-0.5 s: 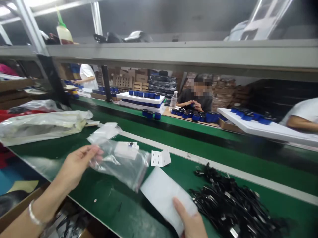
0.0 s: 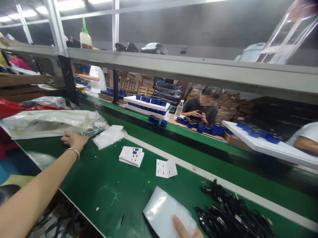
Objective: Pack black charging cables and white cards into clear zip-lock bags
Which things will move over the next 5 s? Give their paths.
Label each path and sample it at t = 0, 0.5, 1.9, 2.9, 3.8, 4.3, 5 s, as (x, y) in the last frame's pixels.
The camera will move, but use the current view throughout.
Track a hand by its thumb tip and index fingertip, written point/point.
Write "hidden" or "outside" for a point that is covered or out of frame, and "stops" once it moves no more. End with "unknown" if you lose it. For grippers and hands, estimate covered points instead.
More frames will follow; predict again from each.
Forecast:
stack of small clear bags: (166, 217) (159, 220) (160, 222) (162, 216) (167, 207) stops
left hand: (90, 129)/(85, 125) (105, 129)/(105, 128) (148, 228)/(153, 196) (159, 191)/(159, 194) (171, 207)/(170, 208) (173, 209)/(171, 224) (169, 208)/(165, 223)

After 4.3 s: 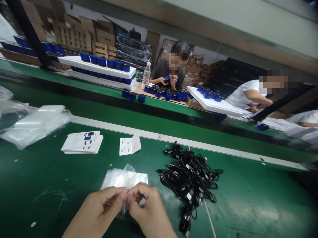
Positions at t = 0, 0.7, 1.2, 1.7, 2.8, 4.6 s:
small clear zip-lock bag: (125, 187) (125, 187) (109, 178) (103, 183) (105, 159) (117, 185)
white printed card: (130, 145) (130, 145) (130, 145) hidden (116, 200) (114, 186)
left hand: (129, 193)/(129, 203) (127, 191)/(122, 207) (102, 190)/(98, 203) (100, 195)/(94, 209) (103, 167)/(103, 176) (131, 194)/(127, 202)
right hand: (130, 198)/(126, 204) (135, 192)/(132, 205) (127, 172)/(124, 177) unknown

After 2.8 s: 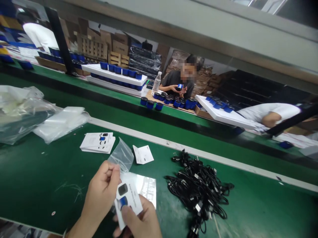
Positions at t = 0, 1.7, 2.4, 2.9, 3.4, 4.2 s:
small clear zip-lock bag: (121, 159) (130, 185) (130, 179) (136, 185) (138, 212) (136, 215)
white printed card: (127, 200) (127, 186) (129, 180) (134, 186) (136, 214) (135, 219)
coiled black charging cable: hidden (183, 172) (147, 194) (141, 195) (139, 207) (135, 216)
left hand: (119, 166)/(118, 175) (143, 195)/(138, 204) (139, 191)/(137, 198) (139, 202)/(139, 206) (142, 228)/(143, 199) (137, 190)/(133, 199)
right hand: (123, 201)/(122, 202) (188, 170)/(180, 167) (155, 203)/(151, 199) (146, 207)/(143, 205) (142, 212)/(151, 222) (153, 202)/(155, 213)

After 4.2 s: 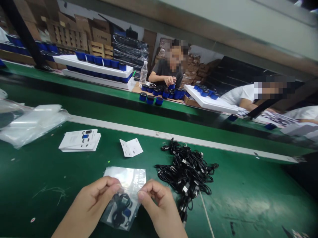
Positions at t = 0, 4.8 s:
left hand: (120, 183)/(119, 192) (109, 192)/(103, 208)
right hand: (139, 192)/(141, 202) (127, 193)/(123, 206)

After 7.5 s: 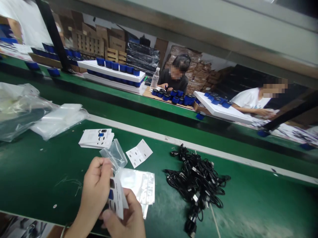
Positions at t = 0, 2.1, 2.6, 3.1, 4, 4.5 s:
small clear zip-lock bag: (114, 157) (121, 185) (120, 184) (118, 183) (120, 195) (127, 198)
white printed card: (116, 196) (119, 185) (118, 184) (117, 183) (117, 197) (124, 202)
coiled black charging cable: hidden hidden (178, 151) (144, 187) (131, 196) (134, 198)
right hand: (106, 207)/(115, 191) (134, 199)/(134, 200) (169, 151)/(168, 147) (150, 190)/(153, 183) (140, 192)/(139, 207) (143, 196)/(141, 211)

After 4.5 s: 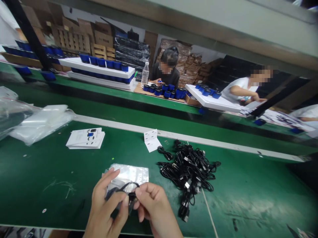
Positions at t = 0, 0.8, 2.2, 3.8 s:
small clear zip-lock bag: (117, 193) (121, 208) (127, 195) (129, 205)
white printed card: (113, 197) (117, 215) (127, 199) (129, 210)
coiled black charging cable: (124, 192) (118, 201) (127, 197) (129, 207)
left hand: (122, 198)/(128, 202) (128, 199)/(125, 202) (119, 181)/(118, 186) (130, 182)/(126, 197)
right hand: (133, 189)/(132, 204) (137, 191)/(135, 187) (142, 186)/(141, 194) (136, 184)/(136, 199)

